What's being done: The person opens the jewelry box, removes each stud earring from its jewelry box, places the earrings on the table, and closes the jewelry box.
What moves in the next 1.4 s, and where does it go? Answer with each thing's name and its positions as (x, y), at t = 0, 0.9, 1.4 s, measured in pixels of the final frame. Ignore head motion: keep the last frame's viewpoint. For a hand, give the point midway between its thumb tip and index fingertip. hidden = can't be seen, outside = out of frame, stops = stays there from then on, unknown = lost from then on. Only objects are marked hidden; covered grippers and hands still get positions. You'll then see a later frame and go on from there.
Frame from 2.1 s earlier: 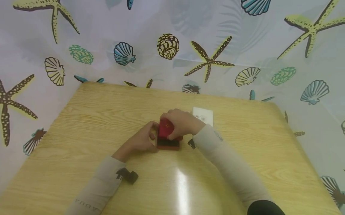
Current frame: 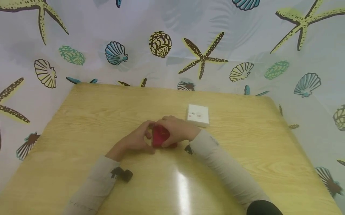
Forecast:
red jewelry box lid with gold lettering: (163, 136) (164, 135) (166, 119)
red jewelry box base: (162, 145) (163, 145) (166, 130)
left hand: (158, 135) (159, 134) (161, 120)
right hand: (161, 134) (169, 136) (172, 121)

